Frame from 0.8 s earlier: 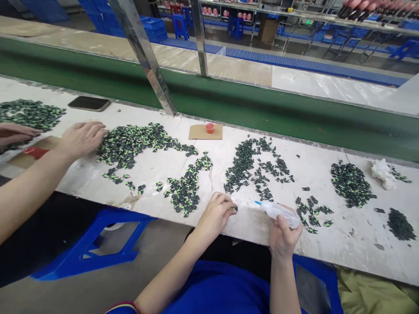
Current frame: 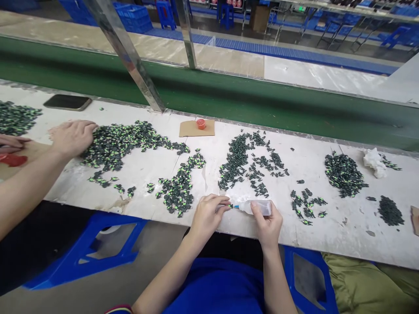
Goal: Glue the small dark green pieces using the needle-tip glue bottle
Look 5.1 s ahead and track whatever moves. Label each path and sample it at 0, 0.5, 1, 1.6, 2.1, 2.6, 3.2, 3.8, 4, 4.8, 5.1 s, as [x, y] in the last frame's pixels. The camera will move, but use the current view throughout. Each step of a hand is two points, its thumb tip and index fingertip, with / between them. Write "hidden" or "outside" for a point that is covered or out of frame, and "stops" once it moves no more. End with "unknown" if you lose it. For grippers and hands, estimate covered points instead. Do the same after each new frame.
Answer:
needle-tip glue bottle: [255, 208] [255, 207] [258, 209] [268, 207] [233, 198] stops
small dark piece with lime tip: [230, 206] [231, 206] [231, 206] [231, 205] [192, 197] [213, 205] [228, 216] [234, 219] [235, 216] [239, 218] [240, 220]
tiny dark green piece: hidden hidden hidden hidden hidden hidden [260, 200] [248, 213] [241, 215] [241, 218] [241, 220]
left hand: [226, 206]/[230, 201] [226, 206]/[230, 203] [226, 206]/[230, 203] [227, 206]/[231, 202] [189, 198]/[191, 196] [209, 207]/[211, 205] [225, 216]/[229, 215] [231, 218]/[238, 217] [231, 216]/[239, 215] [232, 215]/[242, 216] [234, 216]/[245, 222]
right hand: [253, 202]/[256, 211] [253, 201]/[257, 211] [255, 203]/[258, 213] [267, 203]/[266, 207] [226, 202]/[240, 203] [269, 206]/[263, 201] [262, 200]/[259, 198] [251, 217]/[243, 211] [241, 220]/[237, 212] [241, 219]/[237, 219] [240, 222]/[243, 228]

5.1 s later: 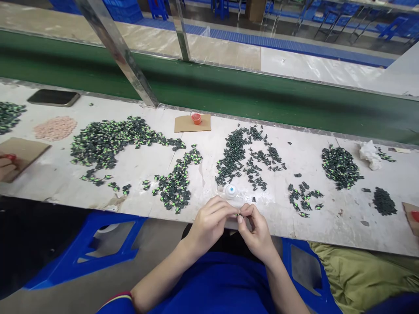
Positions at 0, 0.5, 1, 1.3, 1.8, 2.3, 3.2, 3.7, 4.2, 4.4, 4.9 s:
needle-tip glue bottle: [230, 192] [230, 192] [230, 192] [230, 192] [233, 192] [257, 202] [250, 197] stops
small dark piece with lime tip: [238, 214] [236, 212] [238, 212] [284, 196] hidden hidden hidden hidden hidden hidden hidden
tiny dark green piece: [240, 214] [239, 212] [240, 213] [286, 197] hidden hidden hidden hidden hidden hidden hidden
small dark piece with lime tip: hidden hidden hidden hidden [200, 156] [209, 168] [225, 200] stops
left hand: [232, 210]/[243, 215] [234, 213]/[239, 209] [235, 215]/[241, 213] [201, 188]/[203, 175] [200, 157]/[201, 159] [206, 168]/[209, 171] [221, 199]/[223, 198] stops
right hand: [239, 216]/[241, 221] [240, 215]/[241, 219] [238, 216]/[240, 220] [283, 201]/[283, 198] [226, 197]/[233, 182] [248, 207]/[254, 200] [246, 193]/[247, 199] [245, 193]/[247, 198] [245, 193]/[247, 199] stops

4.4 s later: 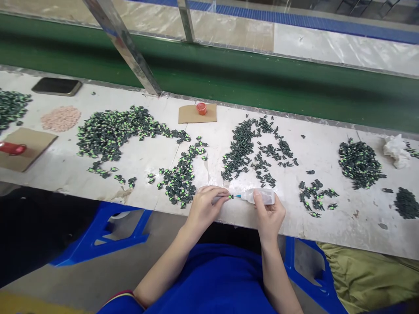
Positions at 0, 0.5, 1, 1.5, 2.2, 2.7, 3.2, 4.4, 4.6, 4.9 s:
needle-tip glue bottle: [259, 196] [260, 198] [246, 195] [241, 192] stops
small dark piece with lime tip: [231, 196] [231, 197] [229, 200] [232, 201] [238, 208] [239, 211] [239, 214] [239, 223] [281, 201] hidden
tiny dark green piece: hidden hidden hidden [262, 198] [243, 208] [241, 211] [241, 214] [242, 223] [283, 201] hidden
left hand: [227, 196]/[228, 196] [227, 197]/[229, 196] [226, 200]/[227, 197] [226, 198]/[230, 200] [231, 207]/[238, 207] [233, 209]/[240, 210] [233, 211]/[241, 214] [228, 221]/[236, 212] [191, 176]/[196, 172] [179, 154]/[190, 155]
right hand: [255, 192]/[256, 197] [256, 193]/[257, 199] [235, 197]/[253, 199] [268, 198]/[269, 197] [243, 213]/[239, 209] [243, 214]/[238, 213] [243, 218]/[238, 216] [244, 225]/[247, 231] [282, 206]/[283, 206] [265, 199]/[278, 187]

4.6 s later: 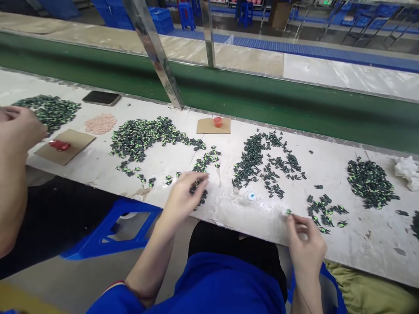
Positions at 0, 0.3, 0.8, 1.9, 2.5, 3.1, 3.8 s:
needle-tip glue bottle: [251, 198] [251, 198] [250, 200] [274, 214] [273, 212] [274, 212] [270, 204]
small dark piece with lime tip: hidden hidden [203, 158] [244, 207] stops
left hand: [205, 181]/[210, 177] [195, 160]/[203, 163] [198, 159]/[203, 162] [243, 207]/[245, 207] [242, 207]/[244, 205] stops
right hand: [289, 218]/[290, 219] [273, 209]/[286, 198] [243, 201]/[249, 192] [274, 207]/[274, 212] [271, 205]/[270, 212] [272, 206]/[271, 212] [261, 208]/[274, 206]

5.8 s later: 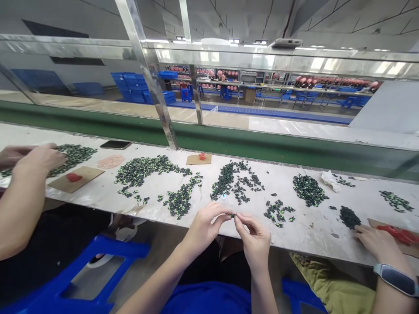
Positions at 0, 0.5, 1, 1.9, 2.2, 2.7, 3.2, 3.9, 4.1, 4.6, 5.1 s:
needle-tip glue bottle: [223, 200] [223, 200] [223, 200] [223, 200] [228, 202] [239, 201] [234, 201] stops
small dark piece with lime tip: [232, 215] [243, 203] [233, 199] [263, 202] hidden hidden hidden hidden hidden hidden hidden
tiny dark green piece: [234, 215] [244, 203] [234, 198] [264, 202] hidden hidden hidden hidden hidden hidden hidden
left hand: [230, 213]/[235, 217] [239, 201]/[244, 205] [229, 202]/[234, 199] [202, 175]/[208, 176] [210, 177]/[210, 171] [212, 200]/[218, 201] [212, 205]/[216, 203] stops
right hand: [235, 220]/[233, 219] [244, 207]/[244, 207] [234, 203]/[242, 195] [262, 201]/[268, 201] [223, 207]/[232, 195] [235, 208]/[241, 207] [234, 200]/[236, 207] [232, 201]/[234, 208] [232, 200]/[234, 208] [233, 200]/[235, 207] [236, 200]/[237, 208]

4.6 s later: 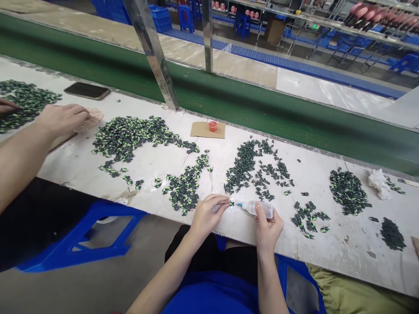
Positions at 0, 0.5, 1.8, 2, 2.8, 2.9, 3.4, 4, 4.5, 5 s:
needle-tip glue bottle: [259, 209] [261, 210] [246, 200] [246, 200] [246, 200] [246, 200] [246, 200] [246, 200] [246, 200] [247, 204]
small dark piece with lime tip: [232, 203] [231, 203] [232, 205] [236, 212] [241, 221] [241, 222] [242, 221] [246, 225] [298, 211] hidden
tiny dark green piece: hidden hidden [269, 201] [273, 205] [243, 219] [244, 218] [244, 221] [247, 226] [299, 211] hidden
left hand: [228, 203]/[231, 203] [228, 203]/[230, 203] [229, 206]/[232, 205] [233, 212]/[235, 212] [236, 221]/[246, 222] [236, 221]/[245, 221] [239, 225]/[245, 221] [242, 230]/[250, 230] [203, 193]/[209, 188] [208, 170]/[213, 171]
right hand: [258, 204]/[256, 209] [261, 204]/[259, 210] [274, 201]/[270, 200] [274, 208]/[270, 203] [244, 224]/[242, 221] [243, 225]/[241, 224] [246, 227]/[242, 228] [247, 228]/[259, 215] [295, 216]/[300, 211] [240, 203]/[247, 197]

